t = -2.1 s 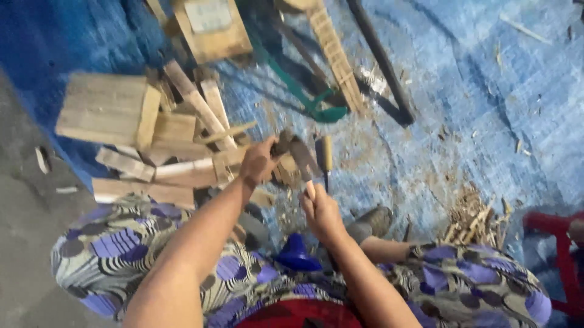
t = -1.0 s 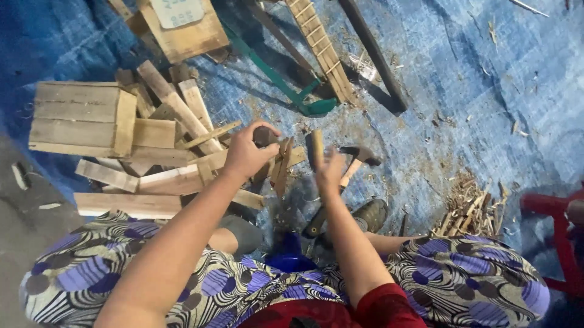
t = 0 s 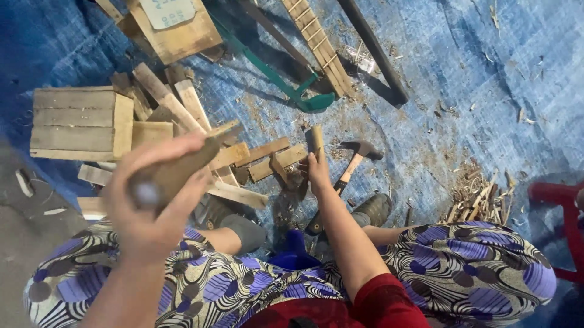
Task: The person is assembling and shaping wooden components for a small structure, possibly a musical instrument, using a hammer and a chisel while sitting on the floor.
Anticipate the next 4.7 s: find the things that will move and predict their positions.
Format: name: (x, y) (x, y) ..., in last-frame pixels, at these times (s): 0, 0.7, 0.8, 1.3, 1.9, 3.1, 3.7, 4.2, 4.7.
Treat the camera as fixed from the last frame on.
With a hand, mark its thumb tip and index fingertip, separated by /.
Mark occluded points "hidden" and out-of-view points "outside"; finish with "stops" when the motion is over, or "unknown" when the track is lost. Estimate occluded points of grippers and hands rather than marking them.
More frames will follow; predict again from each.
claw hammer with orange and black handle: (345, 179) (345, 179) (345, 179) (345, 179) (340, 177) (345, 178) (350, 210) (328, 191) (332, 184)
chisel with dark wooden handle: (187, 166) (208, 173) (219, 165) (265, 139) (265, 140) (276, 142) (277, 144) (274, 150) (251, 144)
narrow dark wood strip: (303, 185) (283, 189) (285, 187) (309, 183) stops
split dark wood stick: (279, 170) (270, 162) stops
left hand: (205, 176)/(177, 146) (223, 172)/(209, 159) (242, 166)/(229, 152) (280, 144)/(268, 133) (273, 142)/(268, 130) (286, 146)/(278, 134) (282, 149)/(278, 137) (279, 153)/(274, 140) (261, 145)/(257, 135)
right hand: (310, 155)/(307, 154) (278, 175)/(290, 169) (287, 171)/(296, 166) (311, 170)/(321, 163) (328, 175)/(348, 170) (332, 186)/(334, 173) (332, 210)/(325, 203) (321, 198)/(323, 190) (330, 191)/(318, 191)

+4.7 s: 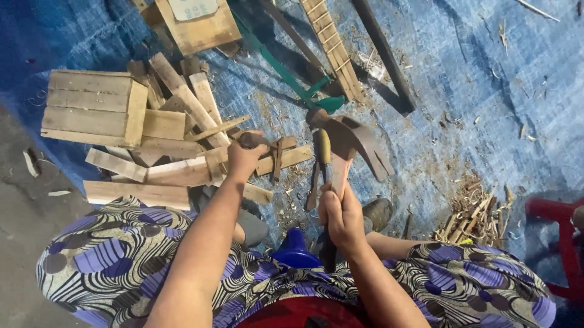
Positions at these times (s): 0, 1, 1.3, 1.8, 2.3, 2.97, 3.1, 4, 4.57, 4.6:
claw hammer with orange and black handle: (337, 187) (295, 193) (293, 194) (294, 195) (296, 193) (297, 191) (302, 188) (308, 185) (308, 179) (308, 179)
chisel with dark wooden handle: (254, 141) (258, 136) (234, 128) (243, 130) (263, 138) (246, 130) (251, 135) (255, 139) stops
left hand: (264, 143)/(261, 133) (270, 132)/(261, 137) (238, 119)/(229, 127) (254, 125)/(244, 126) (271, 142)/(271, 129) (254, 124)/(244, 127) (255, 126)/(248, 132) (263, 133)/(245, 136) (270, 134)/(252, 135) (270, 134)/(252, 135)
right hand: (331, 194)/(319, 193) (288, 188)/(290, 195) (286, 190)/(291, 194) (286, 190)/(290, 194) (286, 188)/(290, 193) (287, 186)/(289, 186) (292, 180)/(294, 182) (297, 177)/(296, 180) (297, 172)/(296, 175) (297, 172)/(296, 175)

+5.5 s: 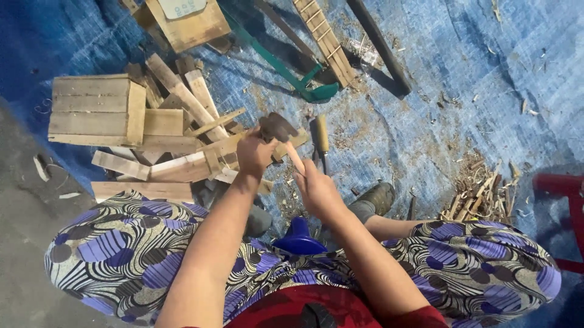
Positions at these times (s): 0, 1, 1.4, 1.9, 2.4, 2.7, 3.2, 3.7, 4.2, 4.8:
claw hammer with orange and black handle: (301, 170) (301, 174) (317, 167) (335, 167) (342, 167) stops
chisel with dark wooden handle: (265, 137) (267, 140) (257, 123) (252, 130) (129, 146) (126, 149) (130, 148) (137, 147) (136, 146) (143, 145)
short pale wooden slat: (288, 146) (288, 146) (288, 146) (288, 146) (288, 146) (277, 142) (280, 155) stops
dark brown wood block: hidden hidden hidden hidden hidden hidden (244, 166) (244, 165) (257, 159) (276, 152)
left hand: (279, 134)/(269, 143) (278, 141)/(270, 138) (273, 125)/(261, 126) (263, 146)/(249, 143) (132, 154)/(117, 132) (141, 161)/(125, 134) (148, 159)/(126, 132) (156, 158)/(135, 131) (159, 155)/(138, 129) (161, 155)/(143, 130)
right hand: (297, 176)/(302, 167) (296, 181)/(300, 177) (307, 171)/(304, 168) (330, 164)/(339, 160) (282, 159)/(282, 154) (264, 164)/(264, 158) (250, 168)/(251, 163) (252, 162)/(253, 157) (269, 162)/(271, 158) (299, 167)/(307, 161)

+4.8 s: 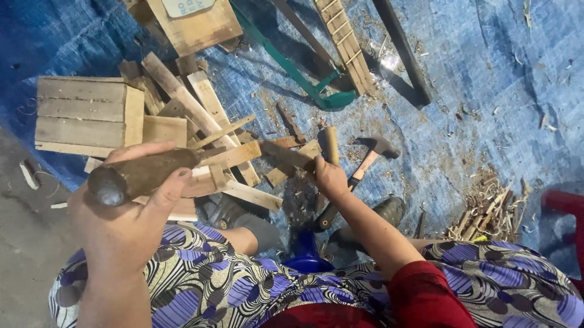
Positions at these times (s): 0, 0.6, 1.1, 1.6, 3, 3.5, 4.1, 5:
chisel with dark wooden handle: (166, 166) (172, 163) (185, 164) (175, 160) (234, 173) (240, 161) (252, 156) (271, 147)
split dark wood stick: (289, 123) (292, 120) (303, 125) hidden hidden hidden hidden hidden
dark brown wood block: (288, 157) (282, 151) (282, 151) (282, 151) (272, 145) (279, 144) (279, 149) (288, 151)
left hand: (187, 177)/(167, 149) (193, 173)/(175, 150) (199, 174)/(185, 150) (191, 169)/(180, 147) (246, 184)/(243, 153) (257, 170)/(249, 149) (263, 166)/(255, 147) (281, 155)/(277, 141)
right hand: (310, 172)/(319, 166) (299, 132)/(306, 130) (316, 133)/(319, 132) (469, 220)/(476, 212) (276, 165)/(291, 152) (279, 166)/(294, 159) (282, 165)/(283, 162) (318, 163)/(319, 158)

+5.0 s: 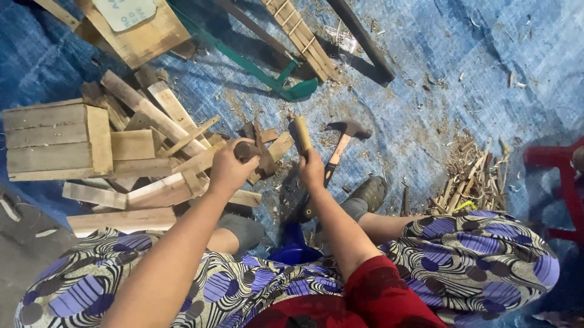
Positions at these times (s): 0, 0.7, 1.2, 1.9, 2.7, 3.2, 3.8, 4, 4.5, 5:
claw hammer with orange and black handle: (332, 162) (331, 165) (329, 168) (334, 156) (306, 187) (301, 190) (303, 196) (316, 187) (319, 186) (315, 191)
chisel with dark wooden handle: (245, 151) (246, 152) (246, 152) (251, 154) (256, 151) (260, 154) (259, 154) (255, 145) (246, 138) (229, 130)
left hand: (257, 158)/(251, 144) (258, 158)/(251, 145) (257, 159)/(249, 146) (261, 160)/(254, 150) (269, 157)/(262, 149) (267, 160)/(260, 152) (266, 156)/(259, 145) (265, 151)/(256, 140) (259, 146)/(248, 142) (239, 134)/(232, 134)
right hand: (302, 159)/(302, 154) (319, 163)/(345, 151) (322, 167)/(343, 154) (328, 146)/(335, 141) (307, 199)/(310, 188) (301, 203)/(308, 195) (298, 199)/(299, 196) (307, 195)/(309, 196) (311, 194)/(306, 194) (305, 199)/(302, 197)

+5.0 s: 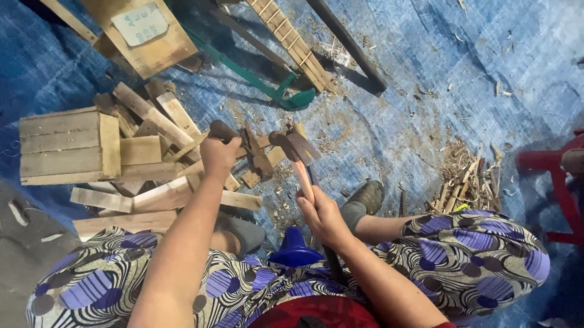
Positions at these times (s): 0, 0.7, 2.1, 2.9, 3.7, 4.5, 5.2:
claw hammer with orange and black handle: (308, 191) (309, 187) (291, 185) (315, 202) (291, 178) (311, 180) (304, 179)
chisel with dark wooden handle: (228, 135) (237, 138) (250, 151) (253, 146) (246, 152) (241, 133) (240, 143)
left hand: (238, 138)/(231, 138) (249, 142)/(237, 140) (262, 157)/(256, 147) (261, 152)/(254, 143) (254, 160)/(248, 147) (253, 139)/(244, 140) (252, 148)/(242, 146)
right hand: (299, 199)/(297, 198) (300, 196)/(298, 193) (286, 194)/(297, 199) (297, 199)/(303, 198) (287, 191)/(296, 193) (307, 189)/(297, 177) (301, 184)/(296, 194)

